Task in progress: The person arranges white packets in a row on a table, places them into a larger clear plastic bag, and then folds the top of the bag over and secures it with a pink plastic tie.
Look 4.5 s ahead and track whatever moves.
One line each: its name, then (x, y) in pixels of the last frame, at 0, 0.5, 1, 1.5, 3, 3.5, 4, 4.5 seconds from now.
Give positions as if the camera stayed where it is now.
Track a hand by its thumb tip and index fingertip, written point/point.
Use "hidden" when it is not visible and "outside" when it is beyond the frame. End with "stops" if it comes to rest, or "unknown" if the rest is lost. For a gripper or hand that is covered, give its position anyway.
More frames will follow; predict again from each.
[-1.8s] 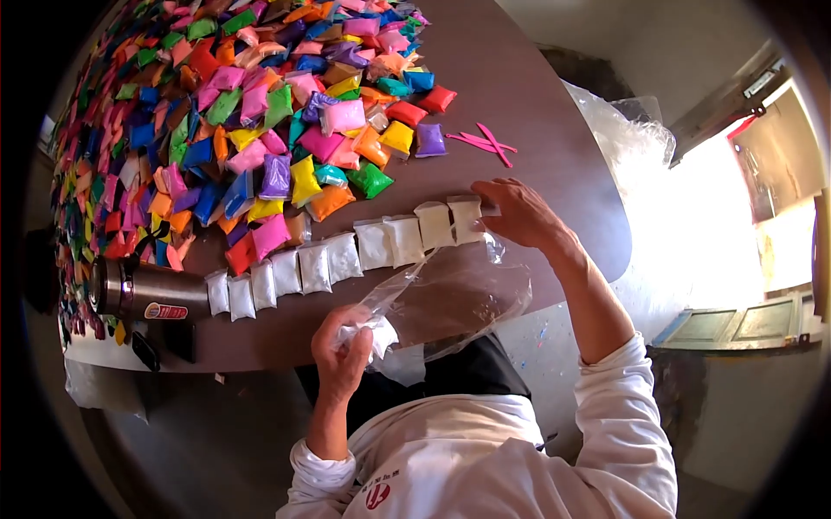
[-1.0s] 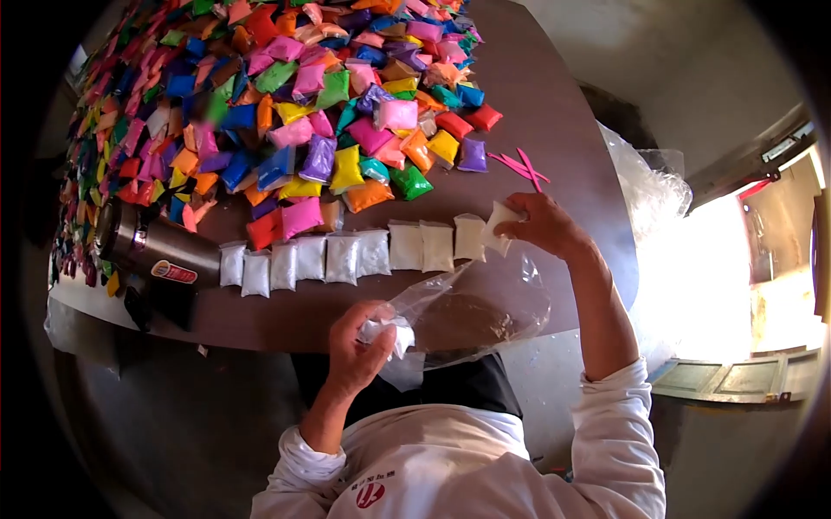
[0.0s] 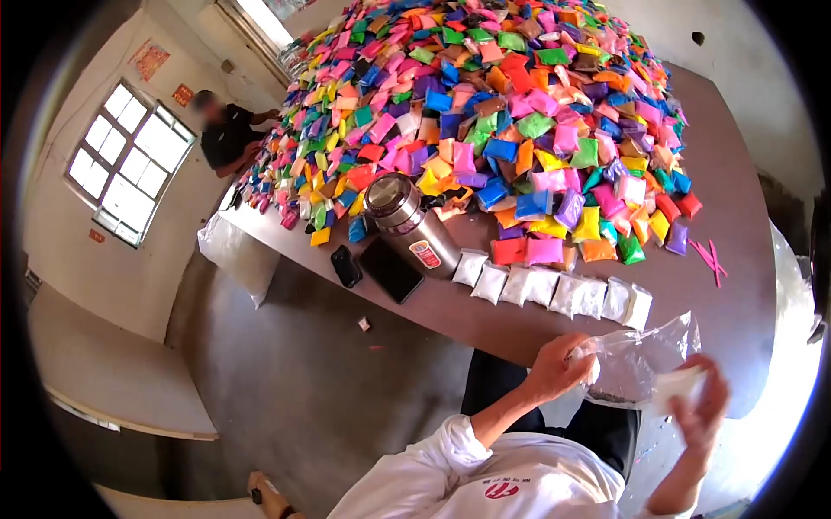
large clear plastic bag: (639, 363) (645, 361) (644, 364) (646, 367) (655, 356) (657, 353) (658, 351) (647, 355)
white packet: (679, 388) (624, 371) (624, 375) (611, 375) (606, 373) (612, 372) stops
white packet: (671, 392) (616, 372) (616, 377) (603, 375) (596, 370) (601, 369) stops
right hand: (677, 394)/(701, 354) (618, 374)/(634, 351) (621, 380)/(640, 357) (606, 388)/(621, 356) (598, 390)/(608, 353) (607, 393)/(614, 359) (611, 388)/(622, 357) (703, 303)/(704, 297)

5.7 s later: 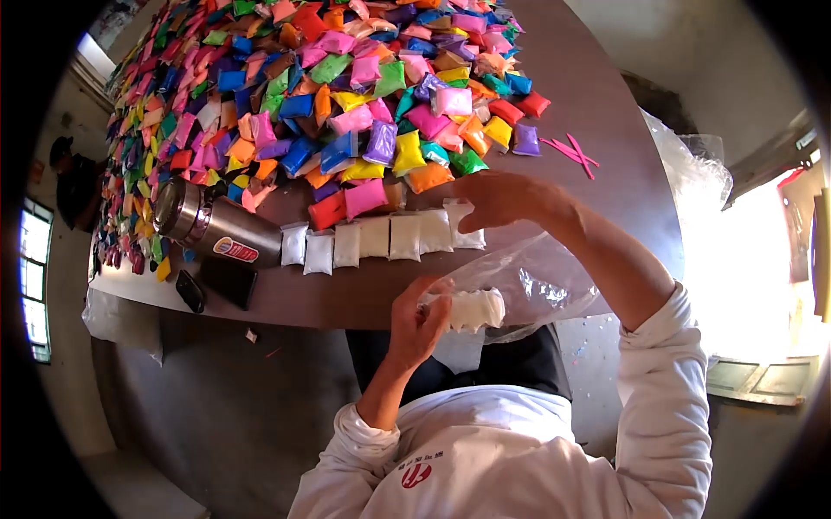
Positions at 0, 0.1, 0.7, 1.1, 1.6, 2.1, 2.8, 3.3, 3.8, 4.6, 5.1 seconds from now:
large clear plastic bag: (519, 285) (521, 286) (525, 284) (523, 265) (521, 264) (513, 268) (508, 276) (510, 279) (510, 281) (517, 272) (516, 274)
white packet: (466, 224) (466, 224) (526, 196) (544, 277) (521, 291) (523, 290) (521, 293) (522, 292) (524, 290) hidden hidden
white packet: (435, 230) (435, 230) (514, 208) (531, 281) (508, 295) (509, 294) (508, 295) (509, 294) (510, 292) hidden hidden
white packet: (405, 236) (405, 236) (405, 236) (405, 236) (405, 236) (405, 236) (436, 239) (415, 241) (458, 210) (554, 263) (551, 281)
white packet: (374, 236) (374, 236) (374, 236) (374, 236) (374, 236) (374, 236) (374, 236) (374, 236) (446, 221) (542, 268) (539, 284)
left hand: (445, 299)/(446, 276) (445, 298)/(446, 276) (445, 295)/(445, 279) (443, 291)/(444, 279) (443, 289)/(444, 281) (443, 292)/(443, 280) (448, 298)/(445, 281) (446, 298)/(443, 279) (445, 296)/(444, 285) (443, 297)/(443, 294) (443, 295)/(443, 287)
right hand: (467, 231)/(440, 199) (466, 229)/(445, 196) (528, 213)/(529, 173) (533, 291)/(544, 259) (515, 313)/(519, 269) (545, 258)/(544, 247) (441, 242)/(443, 225) (411, 258)/(412, 225) (458, 247)/(455, 188) (541, 275)/(559, 240) (549, 295)/(558, 263)

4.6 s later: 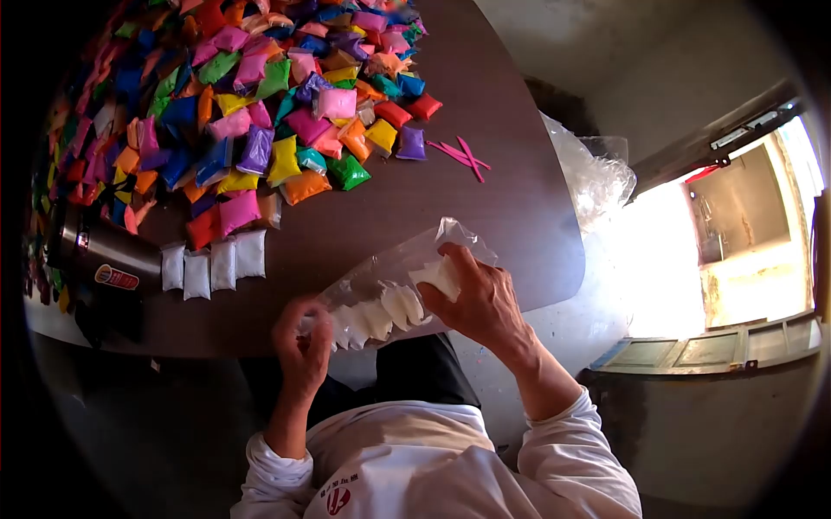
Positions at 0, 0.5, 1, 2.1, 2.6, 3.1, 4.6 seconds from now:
large clear plastic bag: (400, 285) (398, 288) (379, 296) (380, 304) (393, 295) (389, 300) (402, 285)
white packet: (439, 275) (438, 294) (433, 301) hidden hidden hidden hidden
white packet: (426, 282) (425, 298) (423, 304) hidden hidden hidden hidden
white packet: (251, 254) (251, 254) (251, 254) (275, 267) (230, 274) (274, 230) (465, 282)
white packet: (223, 265) (223, 265) (223, 265) (223, 265) (223, 265) (261, 250) (452, 286)
right hand: (426, 288)/(444, 249) (438, 308)/(445, 273) (413, 261)/(409, 247) (267, 268)/(264, 243) (228, 285)/(231, 260) (277, 253)/(272, 206) (464, 297)/(470, 269)

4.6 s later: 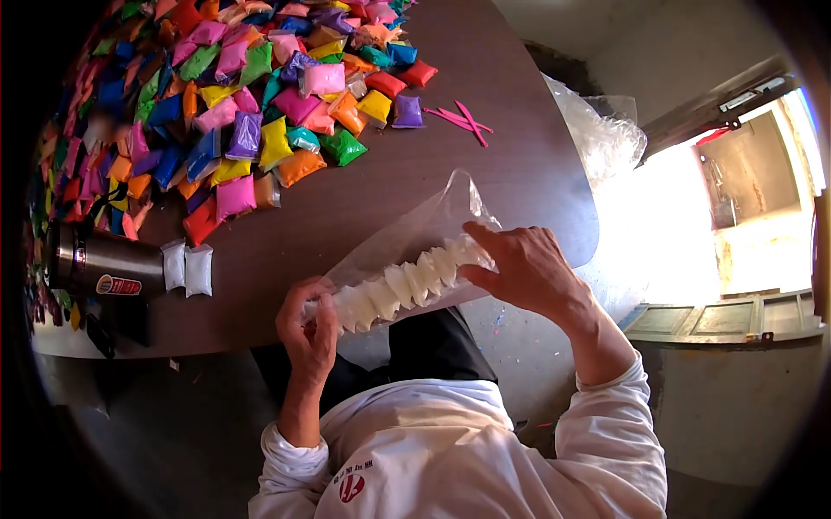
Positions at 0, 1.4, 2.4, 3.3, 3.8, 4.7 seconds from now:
white packet: (473, 252) (459, 269) (471, 253) hidden hidden hidden
white packet: (458, 257) (441, 271) (459, 258) hidden hidden hidden
white packet: (199, 271) (198, 280) (488, 237) (490, 243) (488, 246) hidden
right hand: (472, 268)/(477, 238) (201, 273)/(196, 250) (498, 250)/(508, 234) (499, 245)/(507, 240) (494, 247)/(502, 250) (177, 259)/(179, 253)

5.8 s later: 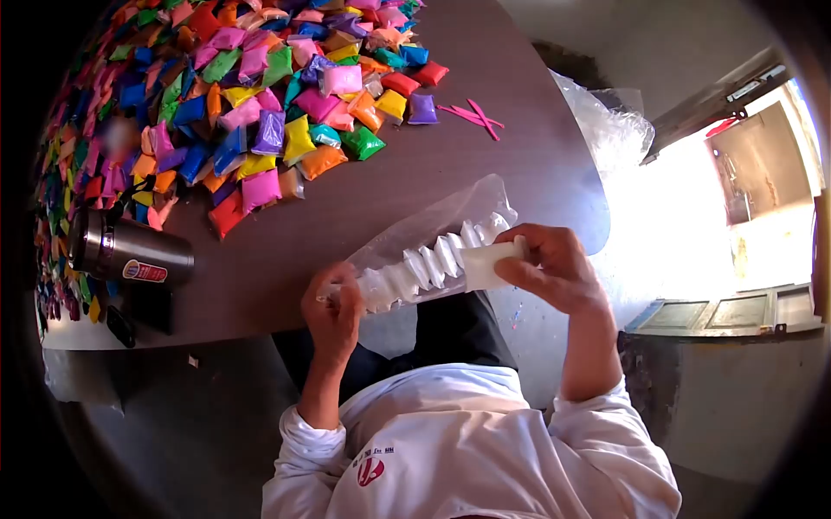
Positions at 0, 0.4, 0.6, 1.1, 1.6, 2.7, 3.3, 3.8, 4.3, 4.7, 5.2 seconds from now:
large clear plastic bag: (426, 247) (421, 247) (423, 246) (419, 250) (417, 250) (415, 251) (416, 252) (419, 248) (420, 250) (404, 235) (414, 240)
white packet: (493, 228) hidden hidden hidden hidden hidden hidden hidden hidden hidden (508, 219)
white packet: (491, 265) (422, 270) (426, 266) (425, 269) (424, 269) (428, 271) hidden hidden hidden hidden hidden
small bunch of white packets: (369, 292) (368, 292) (369, 293) (370, 291) (370, 291) (368, 294) (368, 295) (368, 294) (365, 291) (345, 261) (342, 265)
left hand: (353, 282)/(350, 272) (353, 280)/(348, 269) (353, 282)/(347, 267) (356, 280)/(349, 268) (355, 280)/(348, 267) (350, 280)/(347, 266) (350, 279)/(348, 269) (347, 275)/(343, 265) (345, 271)/(342, 269) (325, 228)/(331, 235) (318, 232)/(328, 237)
right hand: (498, 264)/(494, 249) (437, 271)/(436, 259) (437, 268)/(437, 252) (433, 283)/(432, 263) (425, 275)/(422, 253) (418, 282)/(408, 255) (425, 285)/(412, 248) (436, 310)/(415, 242) (432, 276)/(415, 253) (427, 271)/(403, 230) (528, 244)/(540, 213)

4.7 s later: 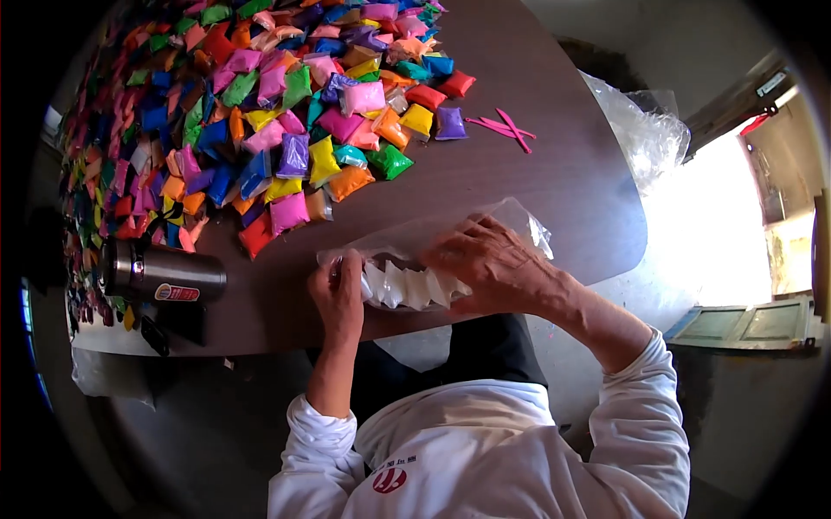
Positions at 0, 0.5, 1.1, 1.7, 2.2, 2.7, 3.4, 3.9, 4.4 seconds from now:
large clear plastic bag: (431, 259) (442, 262) (441, 261) (431, 261) (416, 251) (423, 243) (421, 248) (425, 245) (442, 246)
white packet: hidden (538, 241) (532, 240) (528, 241) (507, 236) stops
small bunch of white packets: (374, 283) (371, 286) (367, 289) (365, 282) (348, 286) stops
left hand: (352, 253)/(359, 258) (345, 256)/(356, 259) (333, 257)/(352, 265) (332, 255)/(351, 261) (313, 238)/(336, 253) (283, 264)/(304, 268) (306, 265)/(311, 258) (302, 257)/(304, 250) (461, 181)/(437, 174)
right hand: (453, 297)/(429, 257) (557, 271)/(570, 238) (550, 260)/(529, 220) (515, 277)/(524, 212) (495, 242)/(497, 227) (536, 221)/(534, 203) (502, 257)/(498, 205) (537, 236)/(514, 195) (529, 248)/(509, 207)

